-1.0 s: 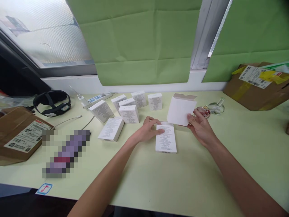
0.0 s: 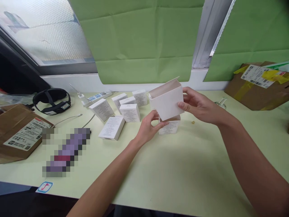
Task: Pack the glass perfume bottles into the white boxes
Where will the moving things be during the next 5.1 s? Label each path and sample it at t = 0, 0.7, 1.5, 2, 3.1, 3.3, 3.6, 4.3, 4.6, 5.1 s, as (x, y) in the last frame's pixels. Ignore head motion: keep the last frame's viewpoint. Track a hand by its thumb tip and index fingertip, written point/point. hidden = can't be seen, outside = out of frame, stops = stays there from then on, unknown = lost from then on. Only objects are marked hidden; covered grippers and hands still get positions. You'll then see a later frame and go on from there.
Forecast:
white cardboard insert: (167, 100) (172, 94) (171, 102) (169, 105) (167, 106) (166, 105) (167, 105) (169, 104) (169, 105) (171, 108)
left hand: (168, 123)/(164, 114) (168, 122)/(164, 111) (167, 122)/(161, 113) (167, 121)/(161, 112) (164, 118)/(163, 110) stops
right hand: (178, 104)/(171, 92) (185, 99)/(178, 90) (182, 110)/(180, 103) (180, 113)/(178, 104) (179, 111)/(172, 105) (178, 111)/(172, 105) (178, 112)/(173, 106) (177, 111)/(175, 105) (179, 112)/(175, 108) (180, 117)/(180, 112)

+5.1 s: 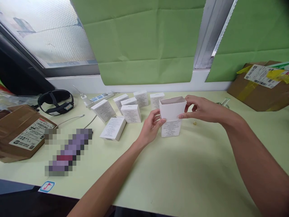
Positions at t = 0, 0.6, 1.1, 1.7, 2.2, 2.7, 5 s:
white cardboard insert: (173, 109) (175, 112) (174, 116) (174, 117) hidden hidden hidden
clear glass perfume bottle with silver cap: (223, 105) (223, 105) (223, 105) (223, 105) (223, 105) (223, 105) (189, 101)
left hand: (165, 119)/(163, 111) (166, 121)/(165, 112) (167, 121)/(165, 112) (167, 121)/(167, 113) (167, 122)/(167, 113) (167, 121)/(168, 114) (165, 116)/(169, 114)
right hand: (182, 118)/(182, 112) (183, 104)/(182, 106) (179, 113)/(179, 113) (178, 112)/(178, 115) (177, 114)/(177, 117) (177, 116)/(178, 120) (191, 103)/(191, 99)

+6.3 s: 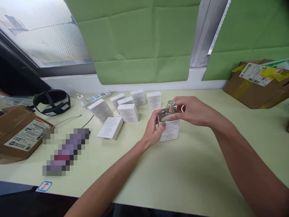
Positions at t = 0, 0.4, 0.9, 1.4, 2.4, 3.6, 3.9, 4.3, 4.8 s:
white printed perfume box: (170, 129) (170, 129) (172, 130) (172, 130) (168, 123) stops
clear glass perfume bottle with silver cap: (168, 115) (168, 116) (167, 120) (166, 124) (167, 117) (167, 113) hidden hidden hidden
left hand: (166, 121)/(165, 111) (170, 124)/(168, 114) (172, 126)/(169, 118) (172, 131)/(171, 118) (169, 126)/(163, 114) (160, 116)/(160, 112) (161, 118)/(161, 118) (160, 114)/(159, 116) (161, 117)/(166, 114)
right hand: (168, 117)/(174, 115) (171, 119)/(175, 117) (171, 121)/(179, 126) (176, 125)/(182, 132) (177, 123)/(172, 122) (173, 108)/(171, 111) (173, 108)/(168, 110) (172, 114)/(167, 113) (173, 115)/(167, 113)

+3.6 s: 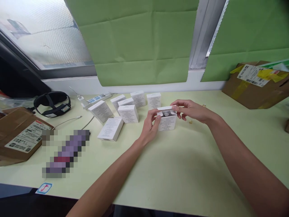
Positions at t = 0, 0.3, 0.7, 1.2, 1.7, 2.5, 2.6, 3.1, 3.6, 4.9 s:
left hand: (160, 117)/(160, 113) (161, 118)/(161, 119) (161, 115)/(159, 117) (162, 117)/(166, 114) (160, 117)/(166, 114) (165, 116)/(172, 112) (165, 116)/(173, 114) (163, 117)/(174, 115) (163, 117)/(169, 114) (171, 114)/(171, 114)
right hand: (173, 108)/(171, 111) (173, 108)/(168, 110) (172, 114)/(167, 113) (172, 115)/(167, 113) (173, 116)/(167, 114) (174, 114)/(166, 112) (174, 115)/(166, 112) (174, 114)/(167, 115) (173, 114)/(167, 112) (172, 114)/(166, 111)

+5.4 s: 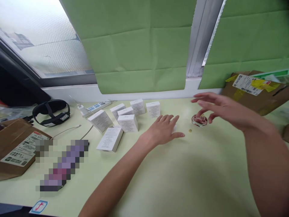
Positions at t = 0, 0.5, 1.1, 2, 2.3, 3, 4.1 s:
white printed perfume box: (168, 131) (169, 129) (174, 104) (170, 106) stops
white printed perfume box: (110, 139) (110, 139) (110, 139) (115, 137) (115, 139) (114, 157) (149, 138)
left hand: (184, 133)/(178, 116) (171, 131)/(172, 122) (174, 102)/(173, 100) (120, 143)/(117, 134) (117, 151)/(120, 142) (116, 161)/(108, 143) (154, 130)/(152, 125)

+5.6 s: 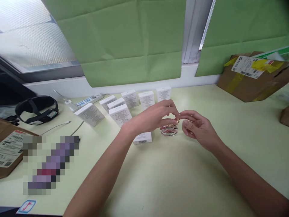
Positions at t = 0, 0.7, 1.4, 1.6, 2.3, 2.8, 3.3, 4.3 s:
round pink glass perfume bottle: (169, 129) (169, 129) (169, 129) (169, 129) (169, 131) (171, 133) (178, 135) (177, 131)
small gold cap: (177, 120) (183, 124) (184, 123) (183, 123) (181, 123) (175, 124) (182, 122) (176, 126)
left hand: (177, 122)/(179, 121) (184, 123)/(193, 124) (188, 125)/(194, 125) (189, 126)/(193, 126) (171, 137)/(165, 131) (172, 142)/(173, 126) (184, 141)/(174, 132) (189, 139)/(173, 135)
right hand: (184, 121)/(181, 115) (185, 123)/(180, 118) (187, 121)/(181, 119) (188, 122)/(183, 119) (186, 121)/(184, 120) (181, 123)/(180, 121) (187, 121)/(185, 119) (183, 127)/(183, 123)

